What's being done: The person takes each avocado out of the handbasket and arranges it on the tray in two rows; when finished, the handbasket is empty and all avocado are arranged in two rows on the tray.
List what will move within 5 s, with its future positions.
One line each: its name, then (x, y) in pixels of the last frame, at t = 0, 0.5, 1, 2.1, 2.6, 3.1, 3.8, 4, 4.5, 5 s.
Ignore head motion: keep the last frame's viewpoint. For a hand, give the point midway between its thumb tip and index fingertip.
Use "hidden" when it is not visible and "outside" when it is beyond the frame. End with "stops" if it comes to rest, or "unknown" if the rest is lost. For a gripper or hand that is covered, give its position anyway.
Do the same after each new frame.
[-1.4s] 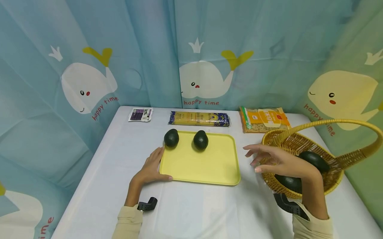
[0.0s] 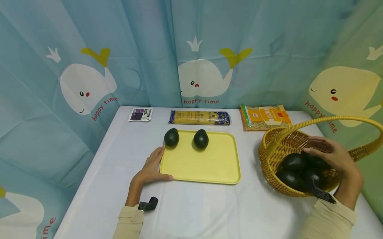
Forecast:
dark green avocado: (316, 160) (316, 158) (309, 157) (312, 154) (314, 149) (312, 145) (312, 143) (313, 145) (319, 150) (311, 153)
right hand: (314, 145) (317, 147) (312, 150) (314, 146) (321, 142) (319, 140) (319, 140) (321, 143) (331, 142) (324, 141)

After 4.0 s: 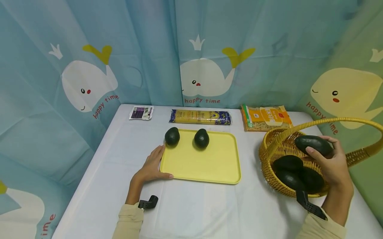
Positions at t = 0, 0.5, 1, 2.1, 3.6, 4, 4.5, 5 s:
dark green avocado: (314, 146) (320, 151) (312, 155) (310, 164) (234, 143) (230, 140) stops
right hand: (322, 144) (332, 144) (325, 142) (317, 155) (238, 136) (233, 135) stops

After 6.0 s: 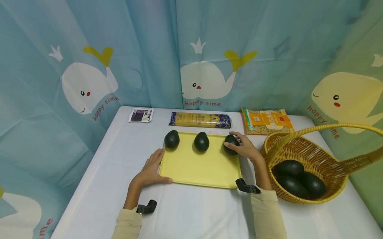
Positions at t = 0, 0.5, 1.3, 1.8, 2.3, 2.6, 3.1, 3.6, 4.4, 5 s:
right hand: (235, 138) (238, 137) (246, 137) (273, 158) (298, 159) (303, 156) (301, 155) (297, 159) (293, 166) (296, 159)

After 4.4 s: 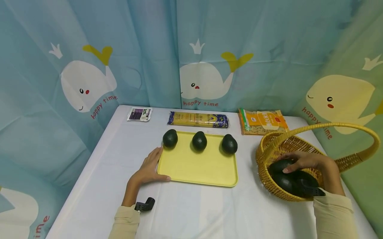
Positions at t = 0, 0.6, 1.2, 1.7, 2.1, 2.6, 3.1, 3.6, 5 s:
dark green avocado: (282, 167) (284, 163) (292, 150) (295, 147) (296, 145) (298, 146) (303, 158) (306, 168) (213, 162)
right hand: (288, 165) (291, 159) (299, 142) (303, 140) (306, 138) (308, 140) (315, 151) (316, 156) (221, 155)

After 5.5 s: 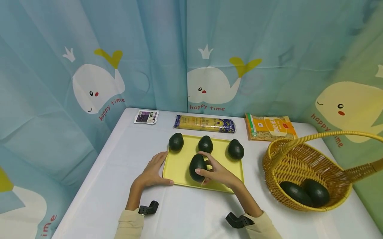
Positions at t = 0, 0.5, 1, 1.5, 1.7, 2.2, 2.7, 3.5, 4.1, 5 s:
dark green avocado: (198, 168) (182, 167) (173, 166) (170, 166) stops
right hand: (205, 161) (188, 161) (179, 159) (176, 158) (177, 158) (180, 160) (193, 162) (257, 178) (313, 171) (317, 169)

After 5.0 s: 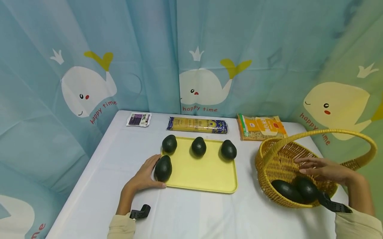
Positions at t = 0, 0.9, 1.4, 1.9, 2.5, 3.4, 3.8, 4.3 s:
dark green avocado: (306, 189) (306, 189) (306, 189) (302, 188) (300, 188) (298, 181) (300, 171) (295, 168)
right hand: (307, 166) (308, 172) (307, 176) (304, 179) (300, 180) (299, 176) (301, 166) (302, 161)

